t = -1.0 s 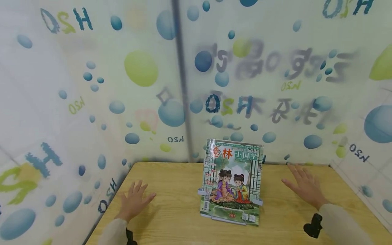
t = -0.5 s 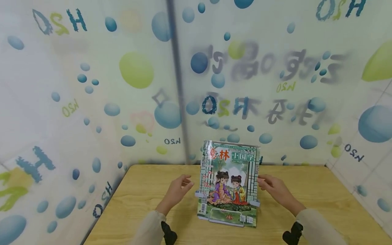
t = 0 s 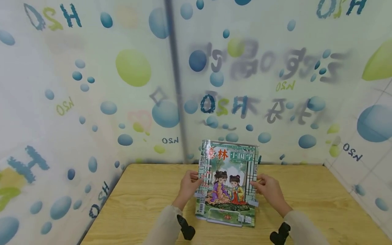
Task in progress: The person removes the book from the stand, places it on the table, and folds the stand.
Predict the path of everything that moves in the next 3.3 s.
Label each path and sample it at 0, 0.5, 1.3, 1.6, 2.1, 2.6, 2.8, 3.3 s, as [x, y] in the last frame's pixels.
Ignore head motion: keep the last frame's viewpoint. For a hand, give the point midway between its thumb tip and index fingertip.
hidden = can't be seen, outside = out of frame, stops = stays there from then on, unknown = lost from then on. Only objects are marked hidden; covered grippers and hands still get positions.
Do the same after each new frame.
green illustrated book: [227, 182] [228, 183] [230, 173] [229, 164] [236, 149] [256, 152] [267, 157] [290, 173]
left hand: [197, 177] [197, 176] [199, 170] [199, 162] [203, 151] [222, 155] [234, 158] [256, 171]
right hand: [249, 181] [250, 181] [252, 171] [253, 162] [261, 145] [282, 145] [293, 148] [314, 162]

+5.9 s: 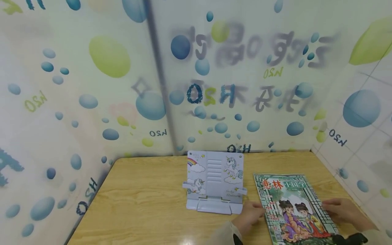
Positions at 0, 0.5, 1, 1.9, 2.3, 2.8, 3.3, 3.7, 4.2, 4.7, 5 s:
lavender unicorn book stand: [215, 182] [215, 182] [215, 182] [209, 184] [209, 183] [206, 182] [202, 181] [202, 181] [201, 183] stops
left hand: [262, 211] [258, 205] [221, 186] [186, 163] [188, 164] [186, 168] [184, 176] [186, 181] [187, 185] stops

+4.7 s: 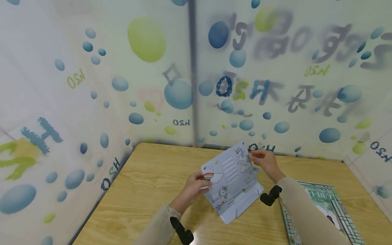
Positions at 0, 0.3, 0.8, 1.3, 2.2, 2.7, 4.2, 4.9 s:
left hand: [208, 180] [208, 179] [207, 181] [207, 181] [210, 184] [213, 189] [225, 200] [206, 169]
right hand: [247, 155] [250, 169] [245, 191] [242, 191] [243, 188] [242, 186] [240, 182] [244, 197]

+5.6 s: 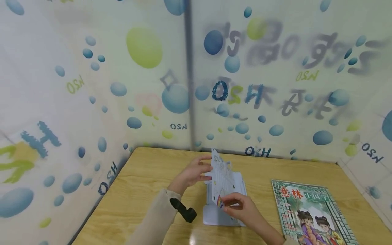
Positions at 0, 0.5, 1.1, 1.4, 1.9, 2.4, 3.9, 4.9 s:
lavender unicorn book stand: [224, 186] [230, 191] [239, 192] [238, 191] [239, 191] [240, 191] [239, 191] [222, 185]
left hand: [209, 162] [226, 158] [240, 159] [222, 167] [215, 195] [219, 199] [242, 166] [203, 173]
right hand: [219, 204] [232, 200] [244, 200] [245, 199] [247, 199] [248, 200] [244, 199] [212, 204]

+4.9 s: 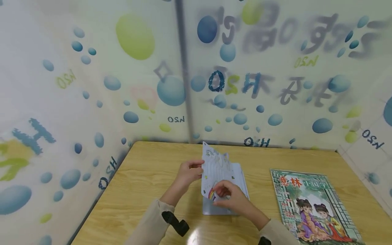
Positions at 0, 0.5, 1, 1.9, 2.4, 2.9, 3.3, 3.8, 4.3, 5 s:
lavender unicorn book stand: [220, 177] [216, 179] [216, 185] [215, 187] stops
left hand: [200, 166] [189, 175] [187, 184] [187, 189] stops
right hand: [210, 196] [201, 201] [197, 209] [221, 188] [242, 192] [242, 195] [238, 197] [235, 200] [232, 209] [219, 218]

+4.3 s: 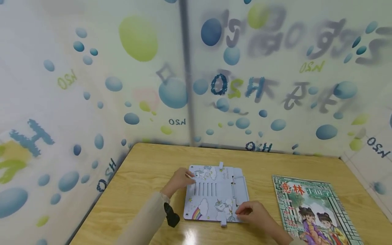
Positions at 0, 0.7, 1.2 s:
right hand: [233, 215] [219, 225] [219, 224]

